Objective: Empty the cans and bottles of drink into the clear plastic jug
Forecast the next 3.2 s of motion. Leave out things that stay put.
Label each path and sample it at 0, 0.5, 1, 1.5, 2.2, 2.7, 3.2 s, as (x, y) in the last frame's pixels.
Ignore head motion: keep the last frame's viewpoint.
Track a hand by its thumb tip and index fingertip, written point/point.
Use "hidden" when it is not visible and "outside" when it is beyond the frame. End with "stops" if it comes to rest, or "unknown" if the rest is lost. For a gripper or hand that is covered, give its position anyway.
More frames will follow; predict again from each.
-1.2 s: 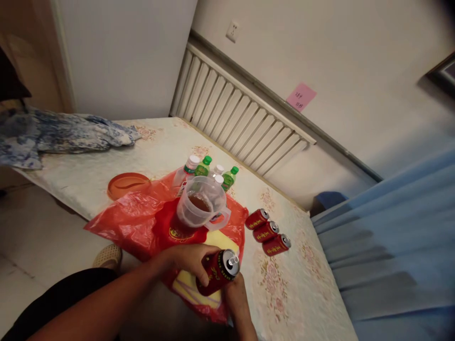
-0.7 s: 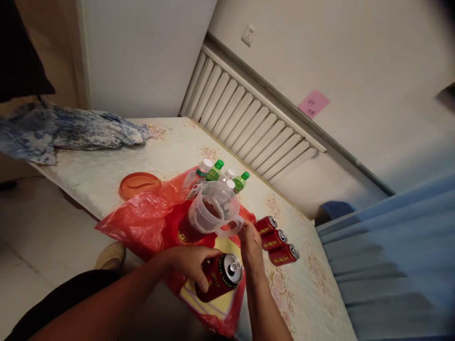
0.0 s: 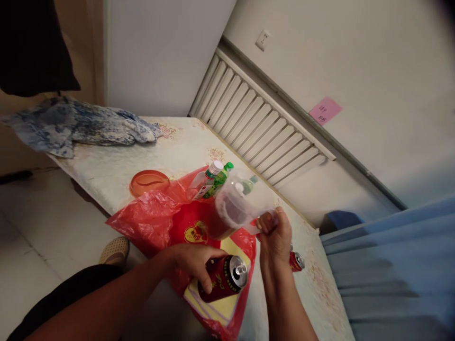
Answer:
red can with black rim: (227, 260) (227, 244) (224, 223) stops
clear plastic jug: (233, 210) (293, 236) (286, 267) (275, 264) (269, 256) stops
right hand: (277, 207)/(276, 223) (349, 229)/(356, 254) (337, 252)/(346, 284) (315, 244)/(325, 270) (301, 231)/(311, 254) (296, 229)/(307, 250) (291, 228)/(302, 249)

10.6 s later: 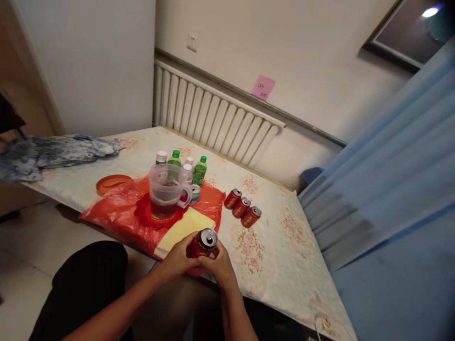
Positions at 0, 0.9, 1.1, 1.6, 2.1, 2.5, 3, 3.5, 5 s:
red can with black rim: (203, 244) (260, 237) (263, 234) (264, 227) stops
left hand: (204, 259)/(204, 232) (201, 230)/(202, 222) stops
right hand: (199, 259)/(204, 234) (257, 239)/(262, 233) (260, 235)/(266, 230) (260, 228)/(267, 223) (258, 229)/(265, 224) (257, 233)/(263, 228) stops

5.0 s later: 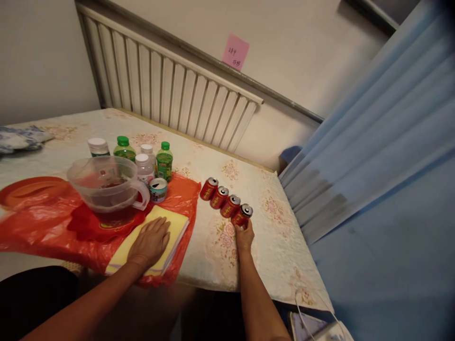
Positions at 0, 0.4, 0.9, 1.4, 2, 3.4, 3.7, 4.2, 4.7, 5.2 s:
green can: (158, 189) (158, 189) (158, 189) (158, 189) (158, 189) (158, 189) (158, 189) (161, 189) (165, 189) (179, 217)
left hand: (168, 233)/(171, 224) (168, 233)/(170, 223) (168, 233)/(171, 224) (167, 233)/(170, 224) (166, 233)/(170, 225) (166, 236)/(170, 231) (164, 238)/(171, 235) (160, 232)/(166, 229) (159, 231)/(165, 228) (167, 233)/(166, 211)
right hand: (236, 223)/(243, 216) (237, 223)/(243, 216) (236, 223)/(243, 216) (236, 224)/(243, 216) (241, 228)/(247, 225) (209, 240)/(214, 237) (212, 237)/(217, 235) (159, 196)/(172, 182) (153, 190)/(165, 177) (172, 222)/(185, 200)

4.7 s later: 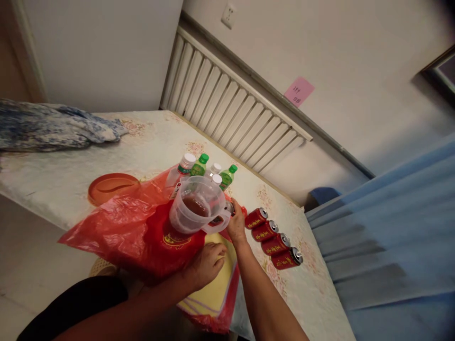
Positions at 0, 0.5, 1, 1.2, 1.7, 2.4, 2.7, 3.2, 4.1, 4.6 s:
clear plastic jug: (195, 207) (195, 207) (195, 207) (195, 207) (195, 207) (195, 207) (195, 207) (194, 207) (238, 197) (253, 237)
green can: (227, 210) (241, 247) (234, 262) (233, 264) (231, 268) (227, 267) (222, 268) (216, 275) (212, 266) (200, 227)
left hand: (220, 258)/(226, 256) (225, 261)/(225, 235) (230, 283)/(238, 251) (229, 285)/(239, 255) (225, 291)/(237, 260) (220, 291)/(233, 260) (214, 293)/(228, 257) (205, 302)/(221, 264) (198, 294)/(219, 255) (195, 245)/(206, 217)
right hand: (220, 211)/(229, 198) (241, 254)/(253, 231) (237, 275)/(245, 243) (237, 278)/(243, 245) (234, 284)/(240, 249) (230, 281)/(238, 248) (250, 245)/(243, 234) (230, 215)/(219, 228) (285, 193)/(282, 211) (302, 222)/(301, 243)

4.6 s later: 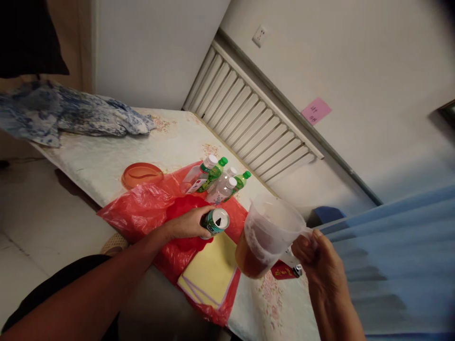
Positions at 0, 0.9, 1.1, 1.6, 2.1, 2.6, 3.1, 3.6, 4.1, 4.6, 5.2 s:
clear plastic jug: (267, 237) (253, 245) (252, 244) (251, 242) (250, 241) stops
left hand: (211, 236)/(222, 213) (204, 227)/(216, 207) stops
right hand: (313, 230)/(310, 249) (291, 229)/(289, 247) (288, 227)/(286, 245) (284, 223)/(287, 241) (281, 221)/(287, 240) (279, 220)/(286, 239) (278, 218)/(285, 237) (276, 218)/(280, 234) (274, 216)/(282, 234) stops

